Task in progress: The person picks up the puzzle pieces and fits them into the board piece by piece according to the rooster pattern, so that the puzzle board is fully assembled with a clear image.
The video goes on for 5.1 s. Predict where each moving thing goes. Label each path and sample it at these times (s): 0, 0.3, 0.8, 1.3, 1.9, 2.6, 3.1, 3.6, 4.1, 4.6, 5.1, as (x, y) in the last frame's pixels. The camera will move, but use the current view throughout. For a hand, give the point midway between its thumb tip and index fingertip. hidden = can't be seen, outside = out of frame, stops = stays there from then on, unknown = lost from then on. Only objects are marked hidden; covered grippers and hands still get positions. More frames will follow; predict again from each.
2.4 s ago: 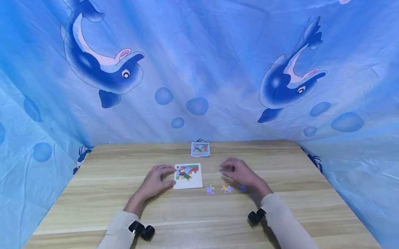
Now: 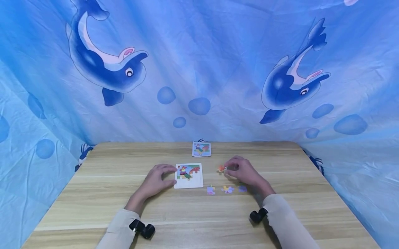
orange and green puzzle piece: (222, 169) (213, 170) (205, 171) (199, 172) (195, 173) stops
right hand: (222, 171) (212, 172) (204, 174) (199, 174) (194, 175) (194, 176) (194, 176) (191, 176) (190, 176) (191, 176) (205, 185)

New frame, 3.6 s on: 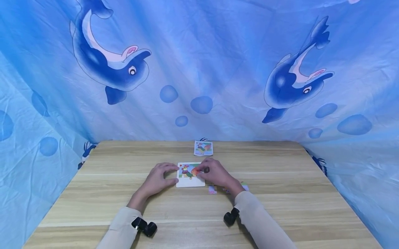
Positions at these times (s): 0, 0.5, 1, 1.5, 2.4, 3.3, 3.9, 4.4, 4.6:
purple corner puzzle piece: (213, 190) (213, 190) (213, 190) (213, 190) (212, 189) (209, 186) (187, 180) (183, 181) (182, 181)
right hand: (192, 174) (191, 175) (192, 174) (207, 184) (212, 193) (208, 189) (187, 182) (182, 182) (181, 182)

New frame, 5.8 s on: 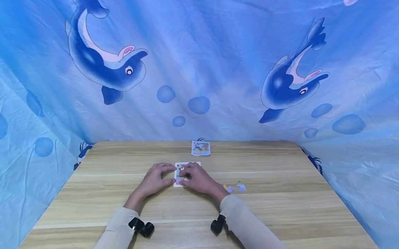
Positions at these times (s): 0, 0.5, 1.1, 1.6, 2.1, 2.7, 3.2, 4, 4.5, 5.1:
yellow and purple puzzle piece: (229, 188) (229, 188) (229, 188) (229, 188) (227, 188) (227, 188) (227, 188) (210, 181) (193, 180) (188, 180)
right hand: (175, 182) (175, 182) (188, 179) (221, 186) (227, 190) (227, 192) (226, 191) (209, 184) (192, 181) (186, 183)

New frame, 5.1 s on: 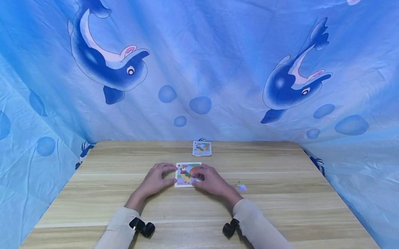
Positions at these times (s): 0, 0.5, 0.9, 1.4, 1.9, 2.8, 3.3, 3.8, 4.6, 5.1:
lavender-blue and green puzzle piece: (242, 187) (242, 187) (242, 187) (242, 187) (242, 187) (242, 188) (242, 188) (242, 188) (219, 181) (204, 180)
right hand: (187, 183) (187, 182) (187, 181) (183, 182) (186, 184) (238, 186) (239, 189) (239, 189) (217, 183) (202, 181)

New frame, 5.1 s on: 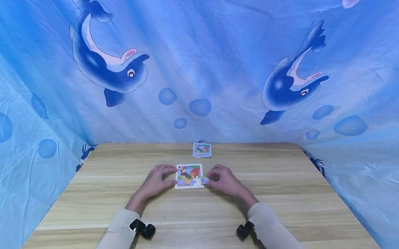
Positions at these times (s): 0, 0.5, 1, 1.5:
lavender-blue and green puzzle piece: (204, 181) (195, 182) (196, 182) hidden
right hand: (203, 182) (195, 183) (194, 184) unknown

